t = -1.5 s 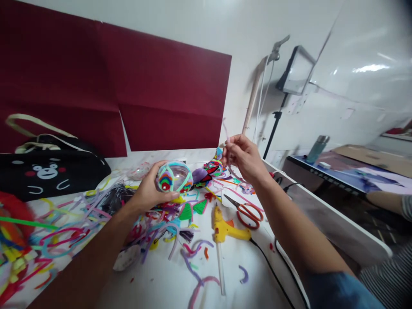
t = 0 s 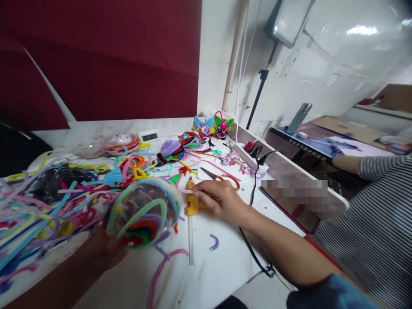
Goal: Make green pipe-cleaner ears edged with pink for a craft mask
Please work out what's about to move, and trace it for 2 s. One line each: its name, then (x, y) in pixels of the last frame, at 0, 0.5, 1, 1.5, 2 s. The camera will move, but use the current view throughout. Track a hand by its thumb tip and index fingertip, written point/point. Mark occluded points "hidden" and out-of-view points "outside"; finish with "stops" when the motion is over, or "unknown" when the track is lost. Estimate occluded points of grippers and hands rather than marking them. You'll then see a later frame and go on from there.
short pale pink pipe cleaner: (187, 191) (194, 181) (192, 185) (191, 184) (195, 181)
right hand: (196, 195)/(190, 197) (202, 186)/(197, 186) (204, 189)/(196, 189) (205, 187)/(201, 190) (207, 183)/(203, 186)

